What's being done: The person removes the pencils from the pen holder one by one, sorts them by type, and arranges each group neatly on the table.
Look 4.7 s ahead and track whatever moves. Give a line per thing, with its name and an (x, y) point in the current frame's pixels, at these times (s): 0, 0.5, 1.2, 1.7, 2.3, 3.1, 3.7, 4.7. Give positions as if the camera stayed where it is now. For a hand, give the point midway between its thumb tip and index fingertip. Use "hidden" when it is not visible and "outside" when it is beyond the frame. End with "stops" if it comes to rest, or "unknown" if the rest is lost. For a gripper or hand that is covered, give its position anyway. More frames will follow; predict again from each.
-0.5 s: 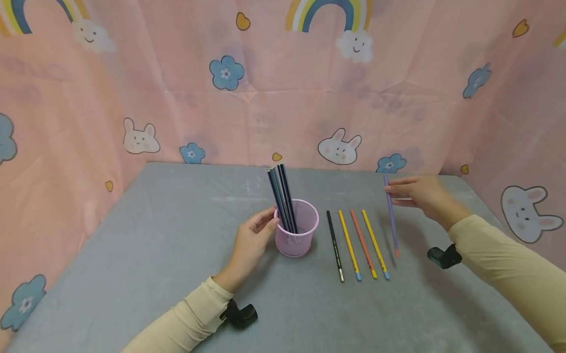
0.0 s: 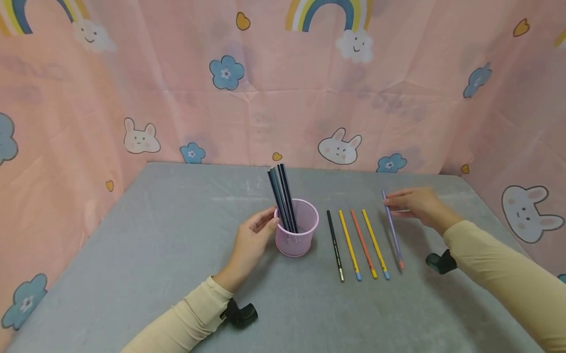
left hand: (286, 213) (286, 213) (286, 213) (286, 213) (286, 214) (286, 214) (286, 213) (284, 190)
right hand: (390, 200) (386, 207) (385, 214) unknown

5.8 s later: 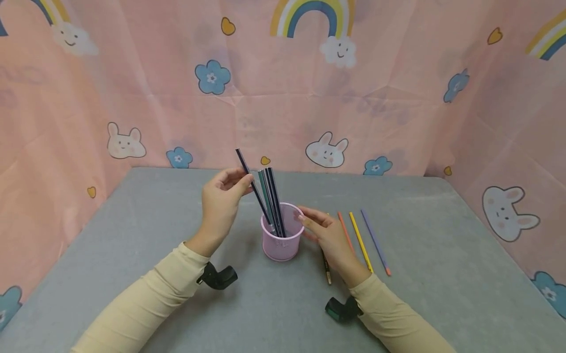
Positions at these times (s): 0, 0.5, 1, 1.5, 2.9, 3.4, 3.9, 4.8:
dark striped pencil: (255, 189) (247, 181) (235, 192) (230, 219) (231, 229) (228, 231) stops
left hand: (259, 174) (251, 163) (243, 173) (242, 196) (244, 209) (242, 211) (242, 213) (244, 206)

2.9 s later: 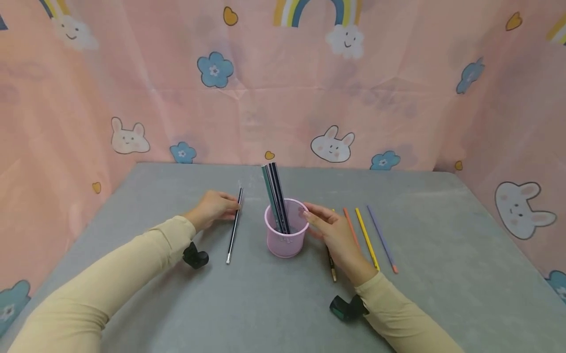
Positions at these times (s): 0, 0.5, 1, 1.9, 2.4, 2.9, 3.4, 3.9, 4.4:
left hand: (248, 205) (246, 207) (247, 209) (248, 202) (265, 194) (276, 190) (279, 188) (277, 186) (273, 179)

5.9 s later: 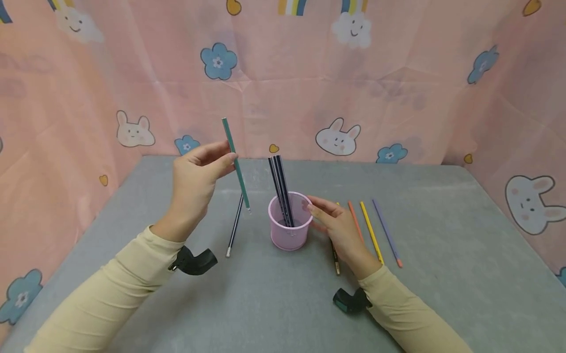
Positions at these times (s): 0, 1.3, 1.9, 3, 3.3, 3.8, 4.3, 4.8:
green pencil: (236, 165) (222, 204) (219, 210) (221, 220) stops
left hand: (243, 150) (237, 182) (234, 189) (236, 199) (235, 201) (235, 204) (239, 191) (262, 184)

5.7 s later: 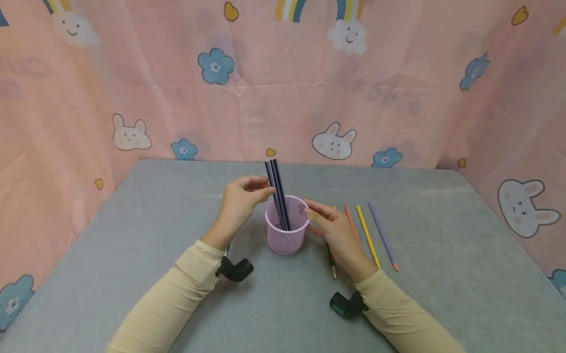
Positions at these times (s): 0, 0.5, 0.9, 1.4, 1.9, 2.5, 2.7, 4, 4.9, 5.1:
dark striped pencil: (275, 197) (275, 197) (276, 197) (272, 191) (268, 183) (253, 174) (249, 175) (218, 208) (202, 213) (201, 217)
left hand: (280, 185) (283, 183) (283, 184) (278, 175) (273, 166) (256, 157) (251, 158) (231, 186) (219, 192) (218, 195)

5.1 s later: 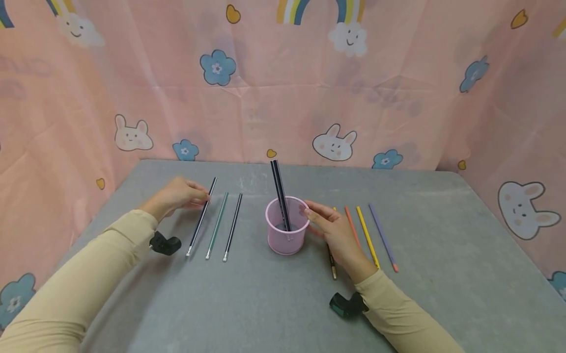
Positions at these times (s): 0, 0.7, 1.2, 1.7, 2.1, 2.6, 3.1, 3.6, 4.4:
left hand: (219, 195) (218, 204) (218, 208) (216, 210) (219, 201) (246, 187) (270, 183) (279, 183) (284, 184)

